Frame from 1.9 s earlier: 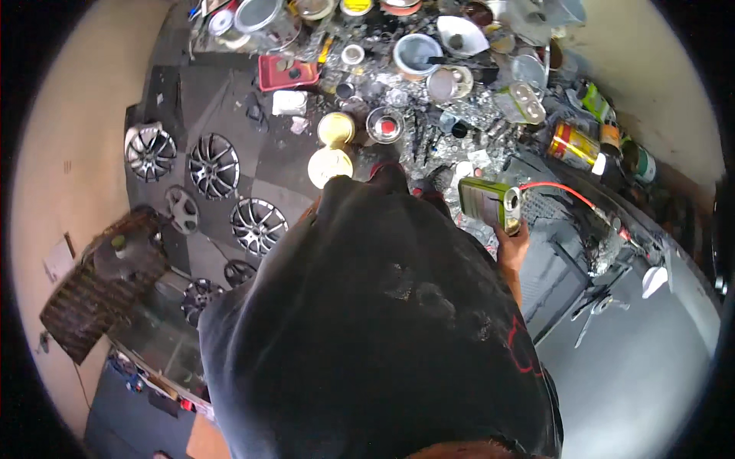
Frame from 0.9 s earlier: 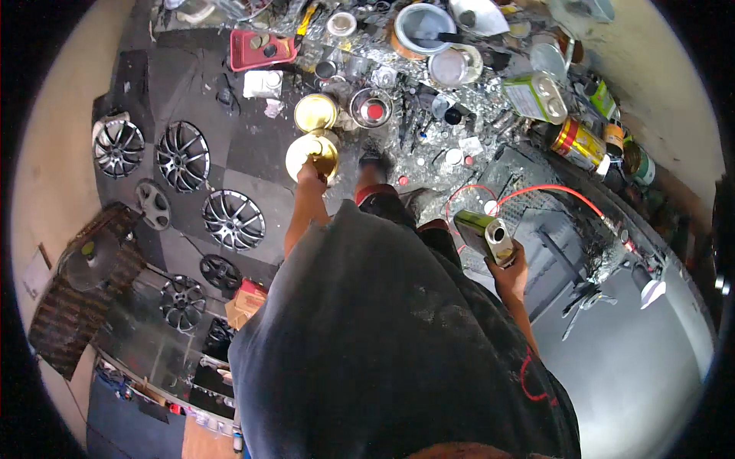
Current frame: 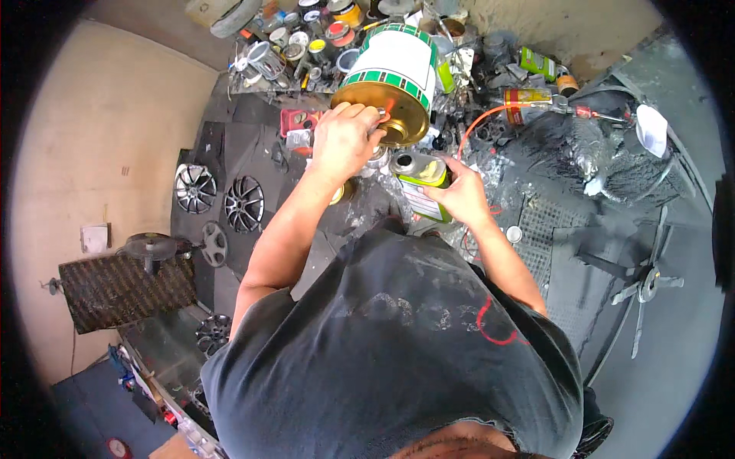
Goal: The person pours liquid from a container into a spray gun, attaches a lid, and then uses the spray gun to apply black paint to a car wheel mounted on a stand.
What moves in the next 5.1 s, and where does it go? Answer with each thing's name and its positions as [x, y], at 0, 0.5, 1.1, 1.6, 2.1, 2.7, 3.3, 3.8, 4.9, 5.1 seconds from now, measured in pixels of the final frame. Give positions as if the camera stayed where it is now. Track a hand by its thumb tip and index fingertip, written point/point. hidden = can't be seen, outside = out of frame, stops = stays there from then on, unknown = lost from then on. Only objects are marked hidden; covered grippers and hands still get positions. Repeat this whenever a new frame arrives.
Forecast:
green rectangular metal can: [423, 186] [427, 193] [414, 184] [506, 277] [507, 341] [586, 239] [685, 173] [684, 168] [678, 189] [676, 203]
round green-and-white can with gold top: [388, 83] [412, 74] [361, 128] [333, 194] [326, 175] [319, 169] [320, 162] stops
left hand: [380, 136]/[374, 121] [396, 143]/[383, 142] [368, 147]/[359, 139] [345, 202]/[340, 202] [334, 189]/[329, 183] [342, 179]/[342, 178] [367, 197]/[364, 193] [370, 204]/[367, 199] stops
right hand: [425, 189]/[436, 159] [433, 185]/[441, 162] [420, 202]/[434, 178] [512, 294]/[532, 294] [511, 354]/[529, 358] [602, 254]/[620, 260] [680, 184]/[699, 166] [675, 172]/[690, 147] [685, 168]/[699, 160] [696, 188]/[702, 184]

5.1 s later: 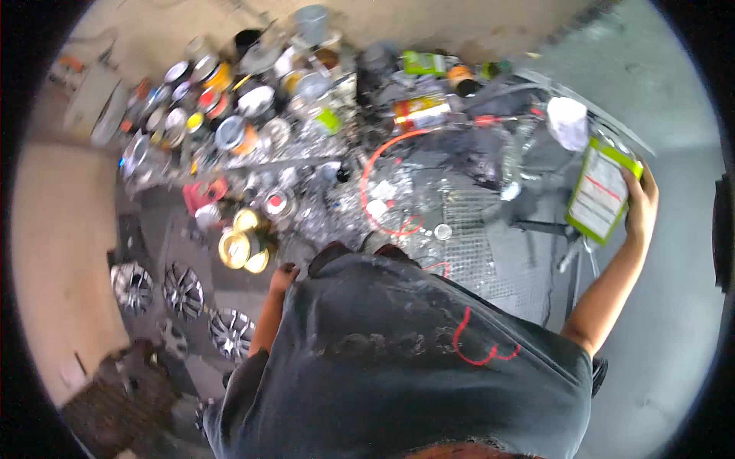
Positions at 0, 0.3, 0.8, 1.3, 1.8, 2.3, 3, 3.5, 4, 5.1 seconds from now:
green rectangular metal can: [602, 192] [464, 189] [309, 147] [305, 133] stops
metal spray gun with red knobs: [536, 114] [536, 114] [536, 114] [536, 114] [536, 114] [536, 114] [536, 114] [536, 114] [536, 114] [569, 168]
white paper cone strainer: [567, 122] [567, 122] [567, 122] [567, 122] [567, 122] [567, 122] [567, 122] [567, 122] [567, 122] [601, 173]
left hand: [301, 267]/[296, 263] [292, 288]/[286, 283] [272, 309]/[267, 304] [228, 306]/[228, 303] [288, 243]/[297, 236] [312, 250]/[316, 243] [326, 228]/[326, 223] [273, 241]/[274, 238] [268, 265]/[270, 264] [273, 303]/[272, 296]
right hand: [624, 172]/[629, 158] [489, 185]/[488, 149] [311, 159]/[327, 139] [310, 166]/[335, 146] [365, 289]/[365, 299] [389, 273]/[378, 280] [373, 286]/[372, 290] [351, 304]/[344, 306] [470, 162]/[468, 167] [540, 162]/[545, 166]

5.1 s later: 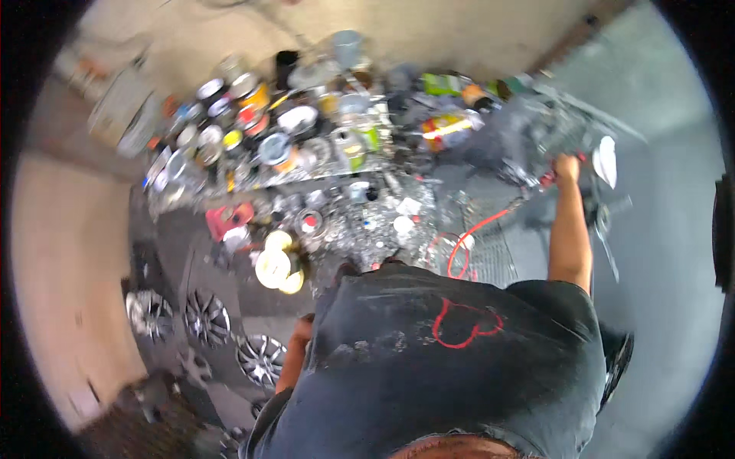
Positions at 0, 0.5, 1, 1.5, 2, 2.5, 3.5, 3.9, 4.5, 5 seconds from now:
metal spray gun with red knobs: [579, 162] [591, 266] [568, 382] [573, 445] [605, 404] [629, 389] [590, 430] [585, 423] [590, 413] [590, 409]
white paper cone strainer: [605, 162] [632, 280] [593, 404] outside [618, 424] [641, 404] [601, 443] [598, 437] [604, 428] [604, 424]
glossy black car wheel: [617, 365] [617, 365] [617, 365] [617, 365] [617, 365] [617, 365] [599, 374] [604, 376] [602, 371] [599, 371]
left hand: [320, 320]/[316, 314] [280, 250]/[280, 245] [412, 284]/[414, 281] [470, 313]/[465, 308] [588, 366]/[588, 366] [617, 356]/[617, 358] [622, 345]/[625, 342] [607, 353]/[618, 347] [581, 383]/[582, 395] [580, 383]/[581, 395]
right hand: [554, 161]/[558, 164] [572, 278]/[572, 272] [544, 385]/[545, 378] [555, 444]/[562, 440] [581, 410]/[587, 402] [611, 395]/[613, 391] [574, 434]/[572, 434] [567, 426]/[563, 429] [571, 418]/[568, 421] [571, 417]/[568, 418]

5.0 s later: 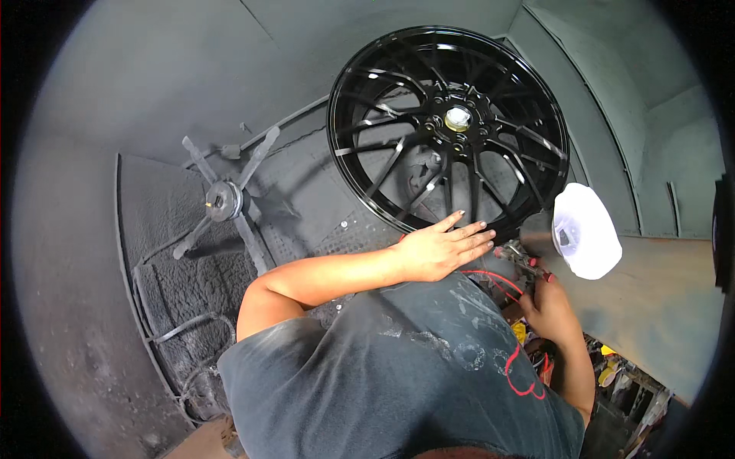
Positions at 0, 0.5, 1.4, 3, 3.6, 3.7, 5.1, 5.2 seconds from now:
metal spray gun with red knobs: [524, 259] [521, 270] [528, 173] [498, 307] [413, 350] [408, 356] [393, 389] [412, 380]
white paper cone strainer: [586, 231] [585, 230] [599, 150] [527, 285] [403, 342] [392, 377] hidden hidden
left hand: [459, 262]/[490, 244] [429, 257]/[461, 242] [352, 205]/[357, 173] [479, 310]/[482, 295] [369, 384]/[370, 381] [366, 389]/[367, 387] [337, 420]/[336, 421] [352, 401]/[351, 398]
right hand: [528, 299]/[533, 285] [520, 300]/[532, 305] [530, 215]/[525, 200] [495, 328]/[502, 307] [424, 365]/[419, 354] [418, 369]/[412, 357] [407, 400]/[393, 391] [414, 394]/[408, 382]

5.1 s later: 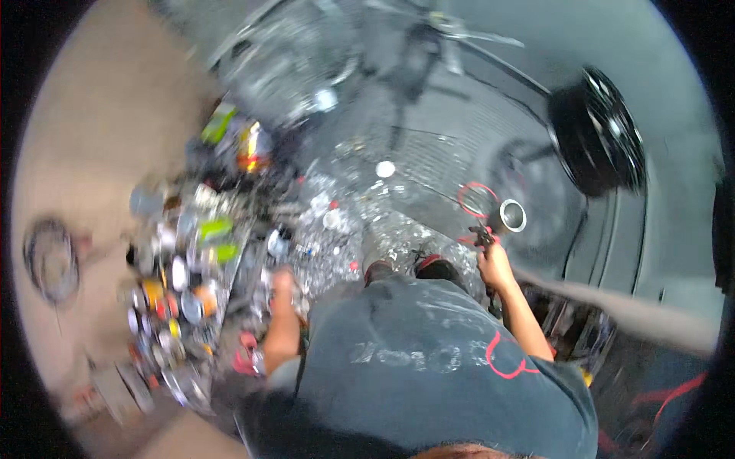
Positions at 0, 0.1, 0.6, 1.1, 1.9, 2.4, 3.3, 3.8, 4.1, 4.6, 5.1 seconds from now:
metal spray gun with red knobs: [488, 233] [509, 237] [529, 215] [540, 200] [523, 167] [526, 152] [551, 166] [569, 183] [572, 186] [572, 179] [572, 178]
glossy black car wheel: [596, 132] [596, 132] [596, 132] [596, 132] [596, 132] [596, 132] [596, 132] [595, 127] [594, 146] stops
left hand: [296, 263]/[292, 264] [358, 248]/[356, 245] [539, 223]/[539, 182] [555, 203]/[552, 180] [535, 165]/[535, 150] [540, 141]/[541, 132] [550, 171]/[555, 169] [557, 115]/[558, 110] [560, 134]/[561, 129] [556, 137]/[561, 121] [551, 142]/[559, 125]
right hand: [486, 257]/[483, 236] [496, 255]/[498, 240] [512, 232]/[512, 217] [526, 215]/[524, 213] [511, 179]/[516, 172] [516, 155]/[525, 152] [541, 166]/[549, 163] [565, 184]/[565, 178] [568, 187]/[569, 180] [568, 180]/[564, 174] [567, 180]/[567, 173]

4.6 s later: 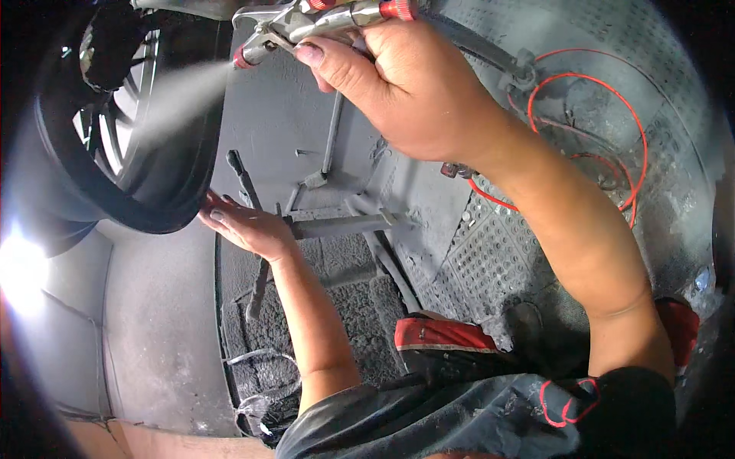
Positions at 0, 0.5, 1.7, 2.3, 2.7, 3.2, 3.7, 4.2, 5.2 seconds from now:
metal spray gun with red knobs: [308, 23] [292, 30] [311, 32] [305, 27] [290, 24] [282, 55] [299, 59] [315, 53] [320, 38]
glossy black car wheel: [121, 120] [119, 129] [133, 111] [134, 115] [131, 126] [119, 150] [118, 137] [124, 131] [123, 133]
left hand: [208, 217]/[192, 199] [208, 256]/[191, 215] [198, 292]/[171, 224] [192, 314]/[160, 234] [199, 249]/[185, 209] [192, 247]/[185, 205] [191, 244]/[186, 191] [192, 241]/[185, 196] [191, 248]/[182, 209]
right hand: [305, 59]/[324, 71] [303, 67]/[302, 61] [301, 73]/[309, 78] [312, 65]/[324, 74] [306, 52]/[321, 62] [299, 88]/[350, 106] [302, 96]/[313, 98] [321, 81]/[321, 81] [318, 72]/[318, 62]

